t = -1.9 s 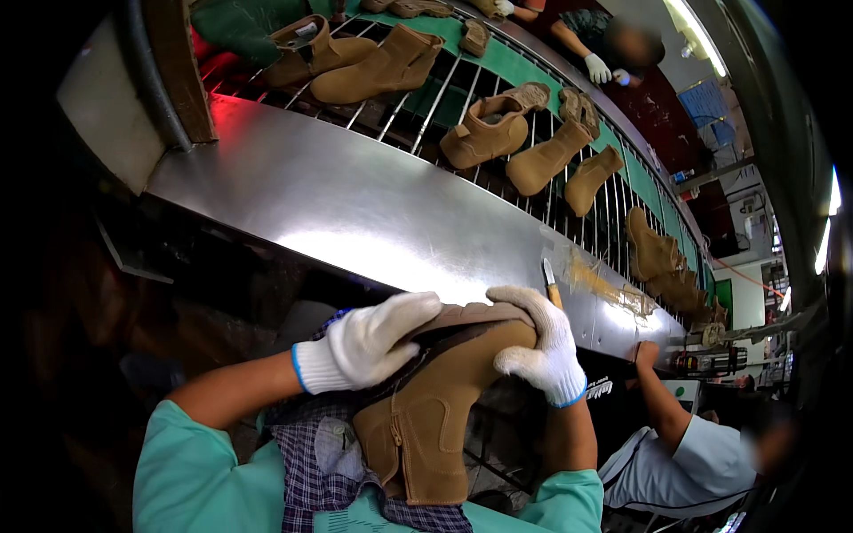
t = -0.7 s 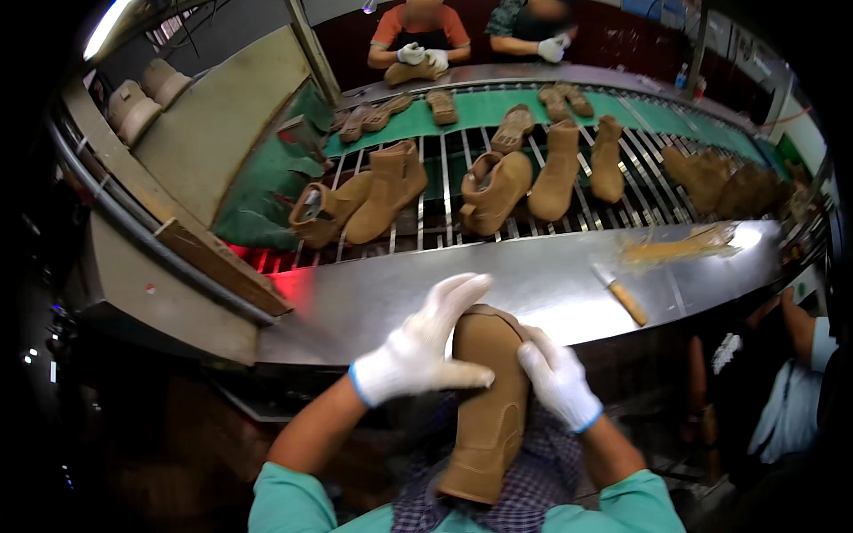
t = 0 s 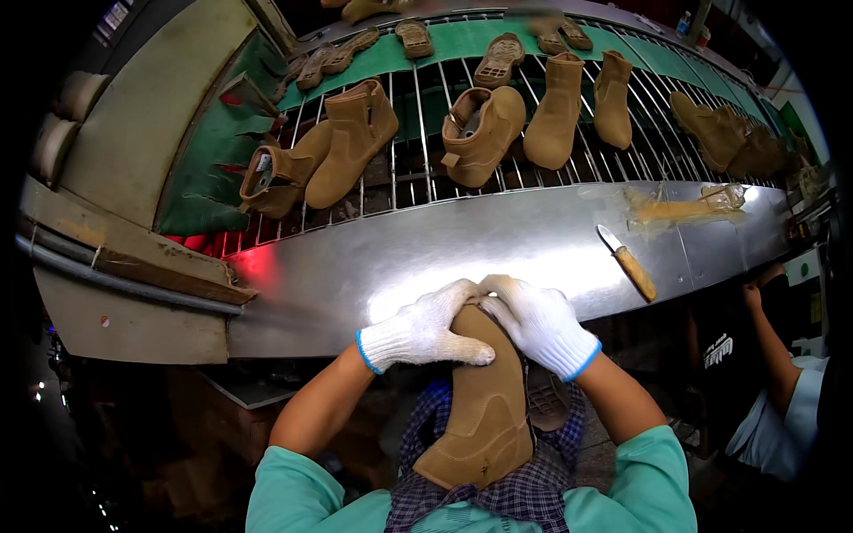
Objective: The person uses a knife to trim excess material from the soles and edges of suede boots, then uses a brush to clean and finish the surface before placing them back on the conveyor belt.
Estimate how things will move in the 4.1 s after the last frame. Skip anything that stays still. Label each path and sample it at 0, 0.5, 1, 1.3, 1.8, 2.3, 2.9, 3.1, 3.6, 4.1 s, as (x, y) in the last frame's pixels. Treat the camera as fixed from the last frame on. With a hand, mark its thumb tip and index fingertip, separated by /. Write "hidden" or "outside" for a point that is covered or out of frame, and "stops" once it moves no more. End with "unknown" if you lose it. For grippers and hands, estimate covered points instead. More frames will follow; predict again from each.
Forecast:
tan suede boot with sole: (482, 400) (475, 417) (463, 405) (479, 430) (467, 450) (467, 452) (379, 328) (423, 328) (480, 304) (556, 306)
left hand: (489, 356)/(479, 300) (493, 335)/(498, 307) (438, 280)/(454, 282) (447, 291)/(470, 278) (454, 315)/(454, 282) (431, 330)/(438, 286) (388, 379)/(343, 264) (426, 405)/(391, 267) (478, 384)/(428, 247) (536, 388)/(488, 274)
right hand: (485, 305)/(485, 282) (517, 378)/(522, 329) (485, 417)/(503, 350) (473, 385)/(492, 287) (481, 407)/(483, 321) (454, 374)/(456, 302) (507, 370)/(455, 167) (570, 379)/(453, 196) (613, 314)/(537, 225) (615, 328)/(576, 270)

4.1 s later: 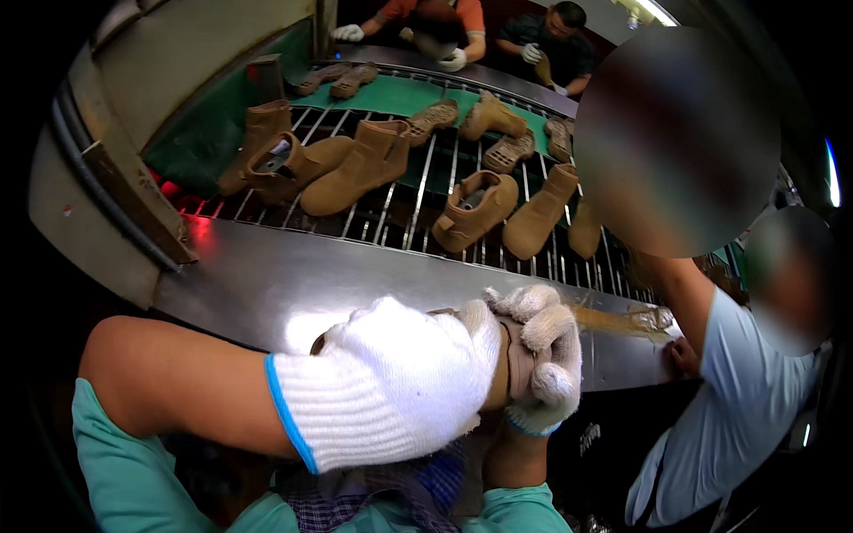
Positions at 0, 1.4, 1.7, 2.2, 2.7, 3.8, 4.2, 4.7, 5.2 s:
tan suede boot with sole: (501, 362) (358, 330) (355, 306) (362, 298) (358, 311) (360, 311) (352, 328) (373, 313) (378, 323)
wooden-handled knife: hidden (340, 322) (279, 339) (302, 323) (384, 305) (413, 284) (460, 311) (455, 310) (376, 331)
left hand: (467, 421)/(454, 326) (348, 356)/(319, 273) (338, 332)/(309, 278) (337, 328)/(304, 279) (334, 332)/(301, 280) (341, 318)/(349, 277) (415, 293)/(424, 247) (295, 321)/(297, 246) (349, 313)/(359, 259)
right hand: (543, 383)/(522, 342) (382, 338)/(401, 327) (315, 366)/(327, 346) (327, 340)/(350, 331) (402, 323)/(432, 313) (416, 296)/(423, 286) (440, 324)/(465, 307) (455, 308)/(446, 305) (391, 354)/(406, 335)

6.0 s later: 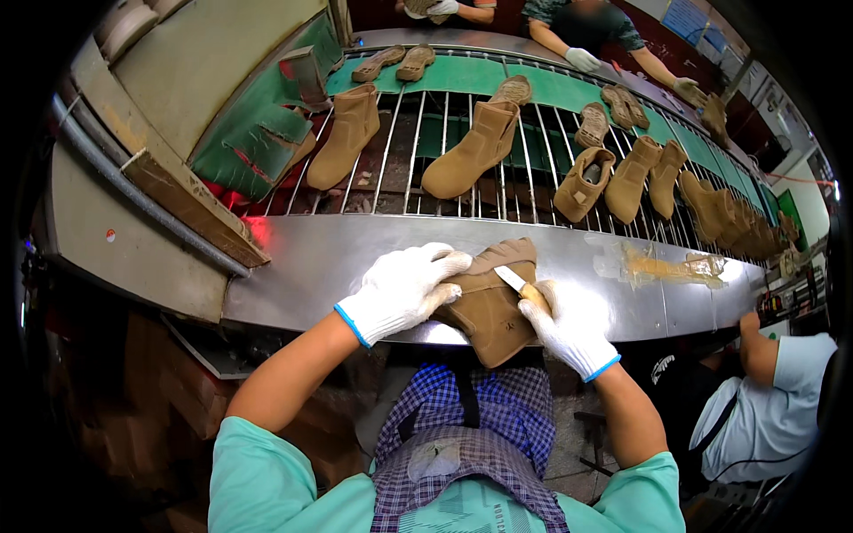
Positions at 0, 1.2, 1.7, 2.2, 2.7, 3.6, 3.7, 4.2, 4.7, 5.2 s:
tan suede boot with sole: (488, 304) (490, 302) (475, 313) (475, 317) (449, 331) (451, 373) (465, 373) (476, 371) (618, 295) (670, 220)
wooden-handled knife: (524, 289) (541, 294) (516, 281) (531, 287) (588, 300) (620, 299) stops
left hand: (454, 291)/(462, 264) (483, 287)/(494, 240) (495, 279)/(507, 228) (504, 288)/(518, 250) (527, 296)/(525, 275) (369, 363)/(383, 322) (458, 456)/(452, 388) (470, 419)/(481, 414) (587, 486)/(577, 479) (672, 412)/(693, 368)
right hand: (525, 304)/(535, 292) (540, 306)/(546, 301) (506, 289)/(519, 292) (529, 295)/(520, 307) (585, 311)/(596, 308) (502, 361)/(482, 343) (524, 353)/(490, 348) (518, 366)/(503, 341) (669, 325)/(639, 307) (685, 235)/(703, 225)

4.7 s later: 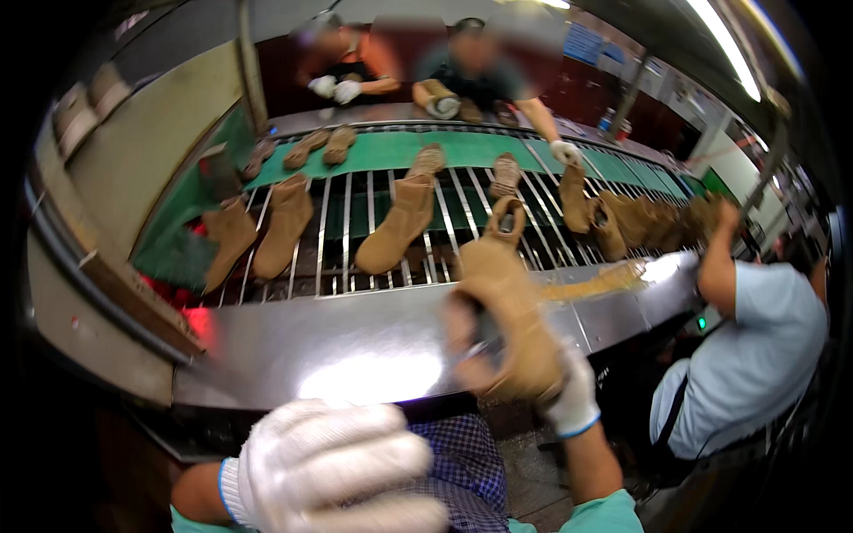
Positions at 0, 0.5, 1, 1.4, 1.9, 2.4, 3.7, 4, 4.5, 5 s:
tan suede boot with sole: (504, 326) (564, 241) stops
tan suede boot upper: (504, 224) (504, 224) (504, 224) (504, 224) (504, 224) (504, 224) (455, 328) (465, 409) (466, 445) (480, 462)
tan rubber sole: (505, 176) (505, 176) (505, 176) (495, 159) (481, 133) (338, 330) (322, 348) (324, 347) (314, 344) (433, 421)
tan rubber sole: (426, 163) (426, 163) (426, 163) (428, 163) (400, 136) (232, 340) (221, 358) stops
left hand: (437, 502)/(406, 493) (510, 426)/(514, 381) (376, 203)/(362, 200) (423, 181)/(408, 199) (382, 157)/(384, 165) (223, 394)/(225, 386) (317, 361)/(301, 341) (309, 335)/(284, 307) (276, 277)/(292, 276) (427, 415)/(435, 376)
right hand: (565, 339)/(532, 331) (580, 248)/(599, 231) (534, 182)/(544, 180) (503, 200)/(508, 193) (519, 173)/(517, 169) (364, 408)/(358, 389) (480, 370)/(497, 328) (472, 476)/(507, 425) (482, 418)/(461, 420) (497, 428)/(462, 431)

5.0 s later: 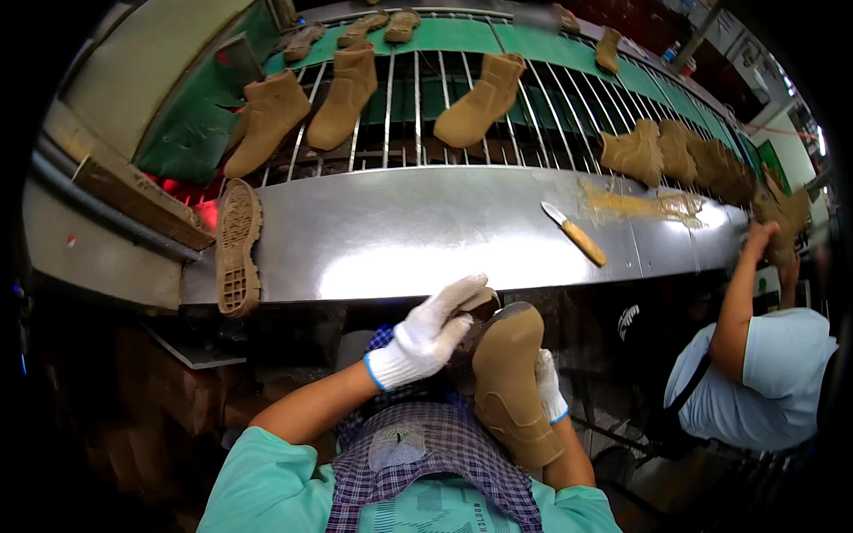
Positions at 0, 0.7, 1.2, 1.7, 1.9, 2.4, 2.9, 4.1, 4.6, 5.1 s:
tan suede boot upper: (513, 384) (491, 385) (491, 385) (445, 380) (462, 385) (470, 398) (467, 397) (415, 351) (421, 359) (407, 348)
tan rubber sole: (469, 326) (448, 332) (451, 329) (452, 274) (461, 294) (490, 276) (483, 310) (457, 326) (459, 304) (449, 296)
left hand: (464, 319)/(479, 272) (477, 381)/(479, 300) (478, 368)/(490, 298) (468, 319)/(487, 239) (445, 342)/(446, 277) (476, 288)/(491, 268) (456, 347)/(471, 283) (420, 310)/(423, 253) (437, 254)/(433, 254) (407, 225)/(414, 235)
right hand: (534, 346)/(496, 342) (506, 355)/(475, 345) (513, 352)/(481, 336) (512, 315)/(505, 293) (489, 318)/(493, 247) (499, 335)/(502, 273) (499, 335)/(505, 265) (445, 262)/(442, 254) (460, 298)/(459, 273) (437, 326)/(464, 258)

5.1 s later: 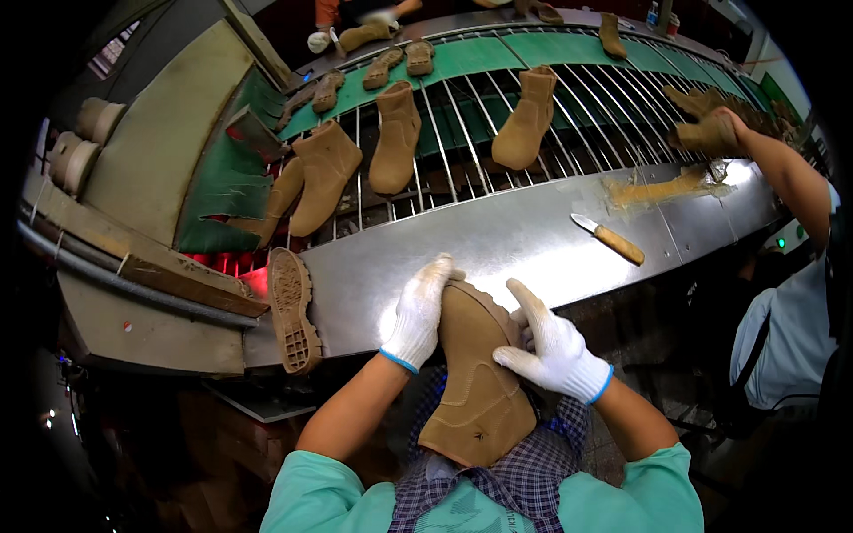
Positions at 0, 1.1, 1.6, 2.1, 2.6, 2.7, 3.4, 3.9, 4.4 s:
wooden-handled knife: (609, 240) (609, 240) (609, 240) hidden hidden hidden (407, 329) (407, 293) (395, 334)
tan suede boot upper: (475, 380) (385, 305) (440, 278) (518, 233) (513, 210) (465, 206) (439, 314) (442, 310) (432, 294)
tan rubber sole: (507, 322) (451, 223) (537, 221) (560, 214) (544, 183) (508, 170) (417, 271) (425, 262) (426, 253)
left hand: (455, 265)/(463, 272) (380, 324)/(371, 259) (455, 330)/(416, 236) (521, 285)/(472, 206) (507, 252)/(446, 199) (472, 239)/(401, 196) (418, 350)/(372, 330) (441, 321)/(387, 279) (426, 316)/(376, 278)
right hand: (500, 354)/(514, 285) (564, 264)/(486, 141) (584, 197)/(539, 165) (579, 220)/(540, 172) (523, 190)/(513, 171) (545, 191)/(533, 160) (469, 316)/(470, 287) (453, 291)/(471, 275) (450, 338)/(447, 310)

